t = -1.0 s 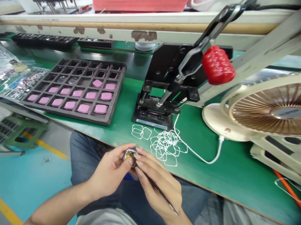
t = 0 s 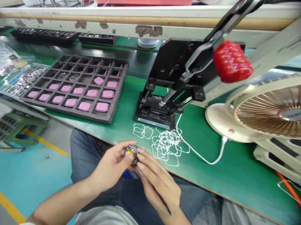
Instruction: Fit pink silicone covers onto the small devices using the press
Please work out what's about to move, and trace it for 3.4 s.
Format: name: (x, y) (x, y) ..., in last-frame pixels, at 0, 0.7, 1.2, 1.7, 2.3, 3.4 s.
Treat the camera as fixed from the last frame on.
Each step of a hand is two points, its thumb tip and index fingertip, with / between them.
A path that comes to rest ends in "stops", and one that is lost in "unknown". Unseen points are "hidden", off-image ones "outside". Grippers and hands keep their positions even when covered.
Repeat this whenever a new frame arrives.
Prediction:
black tweezers: (156, 191) (211, 168) outside outside outside (168, 193)
small pink device: (131, 154) (135, 149) (135, 151) (142, 165) (145, 161) (145, 156)
left hand: (137, 156)/(138, 144) (134, 146)/(136, 137) (134, 143)/(134, 140) (142, 155)/(141, 152) (147, 155)/(144, 144) (149, 163)/(144, 149)
right hand: (141, 170)/(137, 166) (190, 151)/(190, 146) outside outside outside (152, 168)/(153, 169)

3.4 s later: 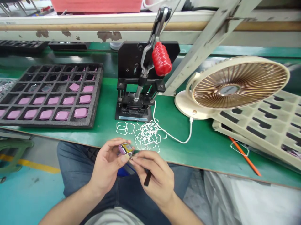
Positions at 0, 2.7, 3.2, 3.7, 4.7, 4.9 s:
black tweezers: (147, 178) hidden hidden (135, 169) (119, 173) (127, 163)
small pink device: (126, 149) hidden hidden (108, 153) (110, 149) (112, 151)
pink silicone cover: hidden hidden hidden (116, 153) (112, 147) (113, 150)

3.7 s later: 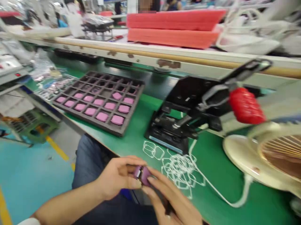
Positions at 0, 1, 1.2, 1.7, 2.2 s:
black tweezers: (167, 208) (145, 201) (157, 195) (181, 194) hidden
press lever with red handle: (246, 106) (246, 106) (246, 106) (246, 106) (235, 115)
small pink device: (139, 173) (140, 168) (142, 172) (156, 182) (172, 147)
pink silicone cover: (146, 176) (143, 168) (144, 172) (157, 182) (173, 147)
left hand: (143, 189)/(143, 164) (144, 176)/(144, 159) (142, 169)/(142, 161) (151, 185)/(167, 180) (176, 150)/(176, 151)
right hand: (151, 189)/(150, 180) (152, 185)/(143, 172) (145, 181)/(147, 173) (163, 182)/(159, 200) (232, 108)/(224, 94)

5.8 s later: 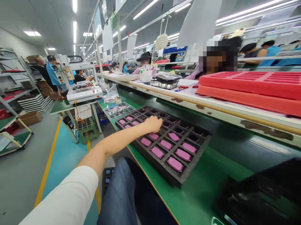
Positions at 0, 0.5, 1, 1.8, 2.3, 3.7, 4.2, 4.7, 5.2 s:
small pink device: hidden hidden (186, 186) outside outside outside outside outside outside
left hand: (161, 128)/(160, 123) (160, 127)/(159, 122) (188, 178)/(193, 177) outside outside outside outside outside outside

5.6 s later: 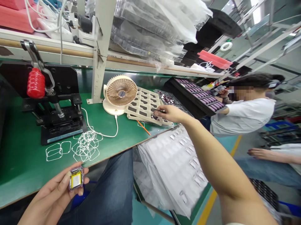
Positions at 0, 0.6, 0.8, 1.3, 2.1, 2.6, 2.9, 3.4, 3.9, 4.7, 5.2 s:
black tweezers: (161, 111) (150, 107) (153, 102) (155, 108) (157, 110) (158, 107) (101, 157) (84, 163) (82, 165) (165, 147) (187, 142)
small pink device: (76, 179) (80, 173) (80, 175) (88, 173) (91, 172) (90, 170) (73, 161) (54, 170) (58, 175) (81, 179) (86, 179)
small silver component: hidden hidden hidden hidden hidden (152, 110) (84, 167) (66, 174) (66, 179) hidden hidden
left hand: (70, 171)/(79, 163) (74, 168)/(84, 156) (75, 168)/(85, 157) (82, 167)/(92, 157) (86, 167)/(94, 159) (86, 166)/(92, 154) (69, 165)/(67, 159) (57, 176)/(43, 174) (61, 181)/(48, 180) (78, 171)/(78, 161) unknown
right hand: (155, 114)/(156, 114) (142, 109)/(143, 111) (142, 106)/(144, 109) (145, 109)/(149, 111) (153, 111)/(154, 114) (148, 110)/(151, 113) (87, 164)/(88, 168) (69, 169)/(72, 174) (67, 172)/(69, 178) (148, 161)/(147, 173) (182, 143)/(185, 143)

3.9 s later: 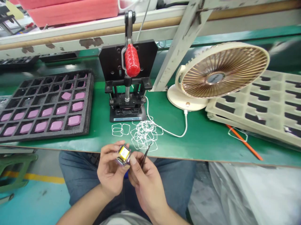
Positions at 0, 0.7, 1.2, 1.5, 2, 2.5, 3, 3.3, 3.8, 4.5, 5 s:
black tweezers: (144, 156) outside outside outside (207, 206) (150, 189) (155, 187) (153, 194) (144, 189) (153, 165) (152, 192)
small pink device: (124, 154) (138, 166) (144, 170) (149, 173) (158, 178) (128, 163) (128, 164) (128, 166) (126, 160) (136, 170) (129, 165)
pink silicone cover: hidden hidden hidden hidden (175, 176) (133, 162) (132, 164) (131, 165) (128, 158) (137, 169) (130, 163)
left hand: (126, 161)/(119, 156) (137, 158)/(135, 148) unknown
right hand: (132, 155)/(130, 161) (264, 209)/(249, 224) outside outside (191, 186)/(192, 185) (139, 172)/(134, 165) (139, 172)/(133, 167) (140, 174)/(133, 169) (137, 170)/(132, 159) (139, 162)/(141, 179) (139, 167)/(132, 161)

